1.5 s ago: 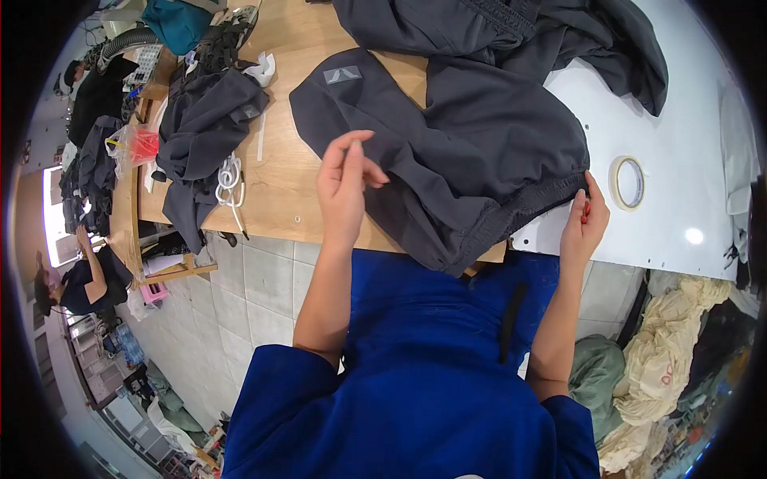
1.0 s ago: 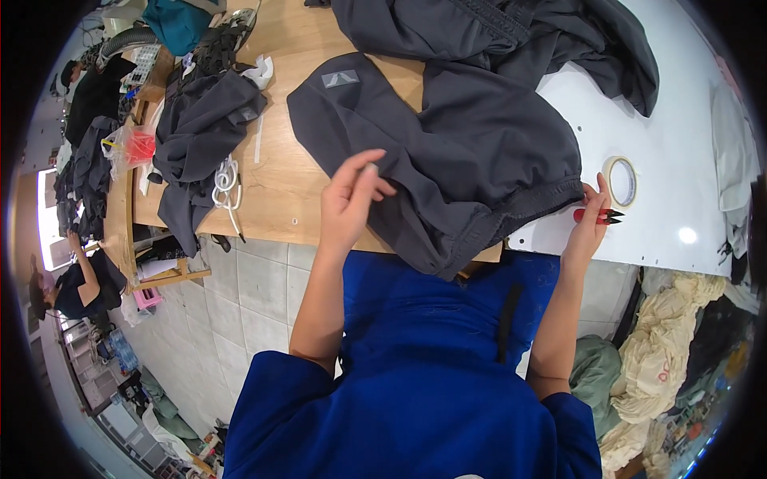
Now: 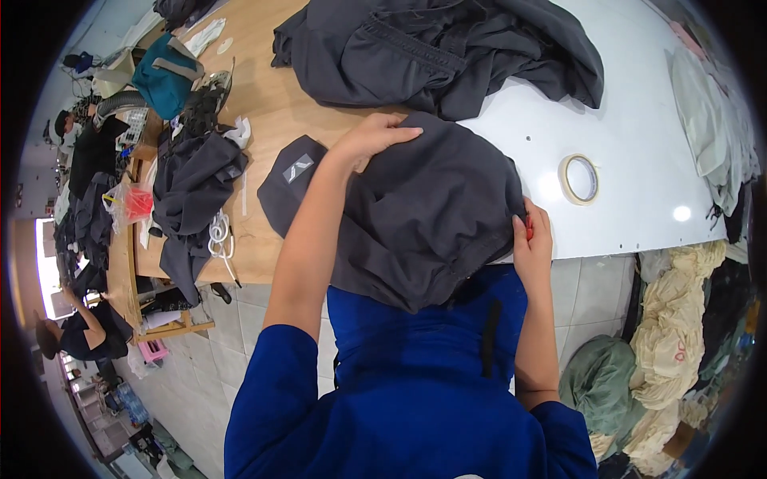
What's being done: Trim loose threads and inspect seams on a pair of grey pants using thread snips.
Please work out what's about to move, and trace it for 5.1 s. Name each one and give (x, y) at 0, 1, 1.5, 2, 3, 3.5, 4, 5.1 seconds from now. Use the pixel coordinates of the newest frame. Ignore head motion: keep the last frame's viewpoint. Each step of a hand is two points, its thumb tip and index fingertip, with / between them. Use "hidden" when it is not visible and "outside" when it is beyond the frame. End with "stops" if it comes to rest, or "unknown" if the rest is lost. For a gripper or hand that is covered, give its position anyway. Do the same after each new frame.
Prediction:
grey pants: (407, 213) (401, 194) (418, 189) (407, 179) (407, 185) (411, 186) (414, 189) hidden
red thread snips: (529, 228) (542, 258) (544, 231) (545, 233) (498, 251) (500, 243) (502, 246) (504, 248)
left hand: (418, 125)/(410, 126) (340, 206)/(339, 195) (406, 173)/(406, 151) (484, 261)/(479, 222) (466, 203)/(473, 216) (472, 212)/(477, 217) (478, 216)/(481, 221) unknown
right hand: (519, 218)/(525, 197) (524, 240)/(516, 225) (536, 236)/(550, 206) (553, 228)/(549, 204) (489, 252)/(501, 226) (498, 247)/(510, 226) stops

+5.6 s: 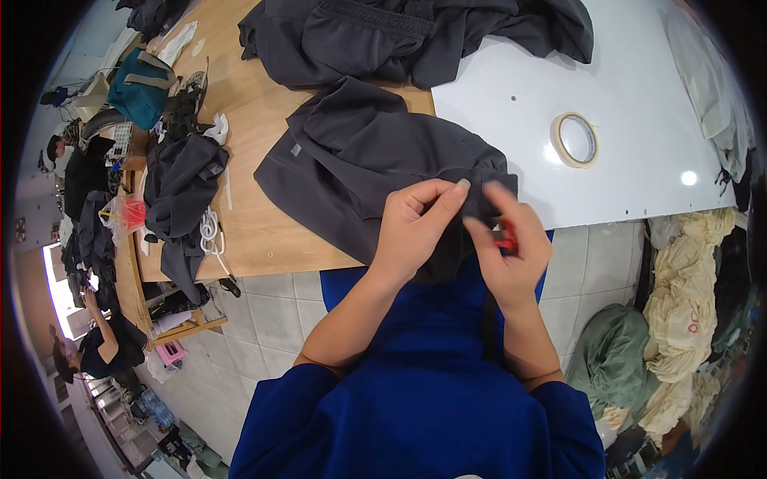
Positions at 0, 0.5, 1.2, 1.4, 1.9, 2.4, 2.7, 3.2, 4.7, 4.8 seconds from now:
grey pants: (383, 165) (378, 164) (387, 173) (383, 177) (390, 188) (384, 191) (385, 184) (380, 187) stops
red thread snips: (506, 241) (519, 269) (534, 254) (468, 205) (481, 226) (454, 216) (464, 261) (476, 217) (443, 219) (446, 219)
left hand: (458, 184)/(469, 193) (462, 195)/(469, 201) (301, 124)/(327, 111) (325, 154)/(361, 135) (359, 219)/(362, 221) (418, 258)/(447, 249) (378, 203)/(389, 187) (387, 215)/(383, 188) (393, 221)/(386, 190) (391, 220)/(386, 190)
right hand: (475, 219)/(490, 191) (482, 249)/(488, 231) (521, 228)/(497, 211) (435, 203)/(418, 184) (454, 213)/(441, 201) (460, 207)/(448, 192) (455, 239)/(450, 215) (460, 234)/(477, 185) (447, 225)/(445, 200) (449, 225)/(449, 201)

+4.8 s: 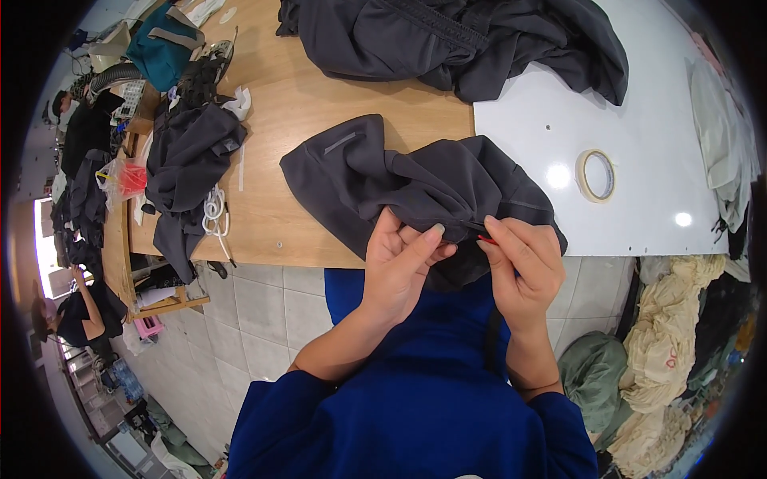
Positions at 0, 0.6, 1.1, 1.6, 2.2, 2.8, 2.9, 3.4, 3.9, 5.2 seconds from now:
red thread snips: (483, 237) (485, 310) (486, 238) (481, 236) (485, 242) (515, 248) (507, 256) (482, 284) (482, 249) (502, 265)
left hand: (430, 231)/(426, 200) (407, 214)/(416, 184) (402, 217)/(413, 190) (403, 221)/(415, 192) (402, 221)/(414, 194) (410, 223)/(419, 191) (418, 228)/(426, 195) (418, 226)/(426, 197) (399, 229)/(411, 207) (418, 231)/(444, 231)
right hand: (482, 243)/(491, 221) (450, 284)/(460, 266) (483, 242)/(494, 216) (481, 244)/(489, 220) (482, 248)/(491, 225) (482, 254)/(503, 226) (469, 255)/(489, 232) (451, 276)/(459, 263) (472, 236)/(472, 212) (464, 243)/(472, 220)

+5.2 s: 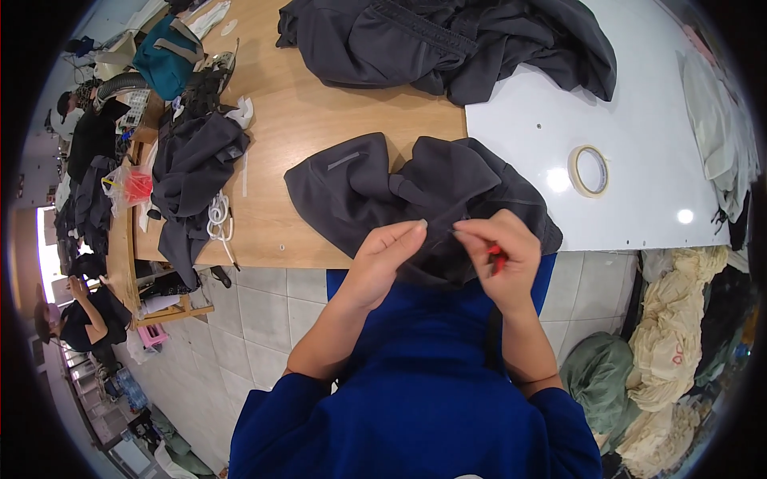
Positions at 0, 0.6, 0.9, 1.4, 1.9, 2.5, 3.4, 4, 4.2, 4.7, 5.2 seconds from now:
red thread snips: (496, 257) (511, 268) (488, 273) (513, 260) (490, 307) (480, 246) (474, 243) (475, 244) (492, 264) (504, 259) (504, 259)
left hand: (414, 228)/(439, 228) (430, 236)/(438, 224) (437, 242)/(447, 221) (438, 246)/(444, 231) (425, 239)/(426, 223) (431, 237)/(427, 206) (416, 228)/(381, 168) (422, 236)/(394, 175) (431, 237)/(400, 177) (445, 246)/(449, 226) (448, 248)/(443, 200)
right hand: (459, 239)/(465, 214) (468, 272)/(488, 256) (454, 246)/(462, 239) (474, 249)/(476, 252) (455, 305)/(469, 286) (475, 260)/(472, 230) (460, 249)/(468, 218) (463, 254)/(472, 226) (457, 257)/(469, 238) (467, 250)/(469, 247) (470, 244)/(473, 242)

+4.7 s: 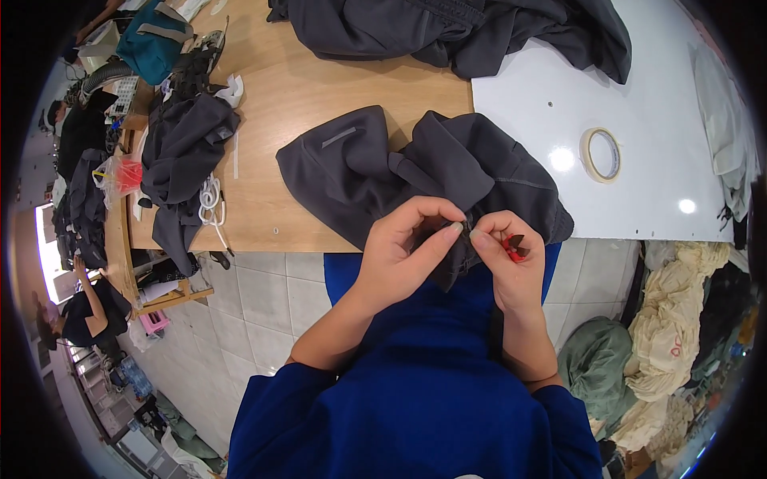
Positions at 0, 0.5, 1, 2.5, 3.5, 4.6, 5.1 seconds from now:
grey pants: (425, 177) (426, 172) (425, 172) (429, 168) (431, 163) (433, 164) (430, 174)
red thread snips: (513, 247) (513, 247) (524, 261) (497, 239) hidden (500, 260) (482, 319)
left hand: (450, 232)/(454, 209) (453, 233)/(448, 181) (453, 231)/(453, 195) (457, 232)/(433, 177) (455, 231)/(430, 172) (454, 227)/(436, 173) (450, 226)/(455, 204)
right hand: (473, 236)/(475, 233) (477, 229)/(480, 227) (491, 247)/(491, 228) (488, 246)/(498, 217) unknown

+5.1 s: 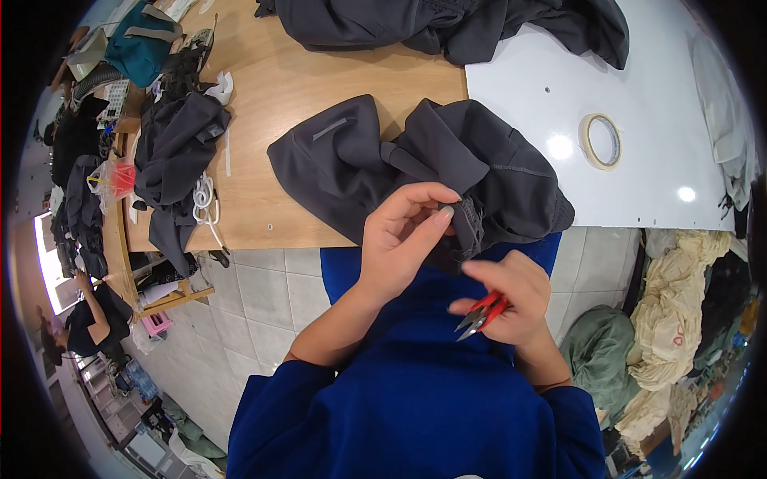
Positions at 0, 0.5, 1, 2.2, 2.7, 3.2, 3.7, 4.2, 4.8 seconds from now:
red thread snips: (482, 314) (496, 234) (491, 231) (508, 283) (500, 241) (491, 237) (487, 237) (520, 249) (509, 266)
left hand: (446, 218)/(450, 195) (449, 222)/(444, 193) (452, 226)/(445, 194) (452, 233)/(448, 205) (446, 232)/(431, 189) (445, 239)/(431, 171) (444, 240)/(428, 169) (448, 232)/(427, 163) (446, 219)/(420, 159)
right hand: (457, 294)/(477, 264) (492, 243)/(503, 209) (488, 241)/(498, 212) (471, 254)/(483, 247) (484, 255)/(506, 221) (489, 250)/(498, 217) (487, 250)/(493, 221) (486, 271)/(515, 208) (467, 251)/(483, 217)

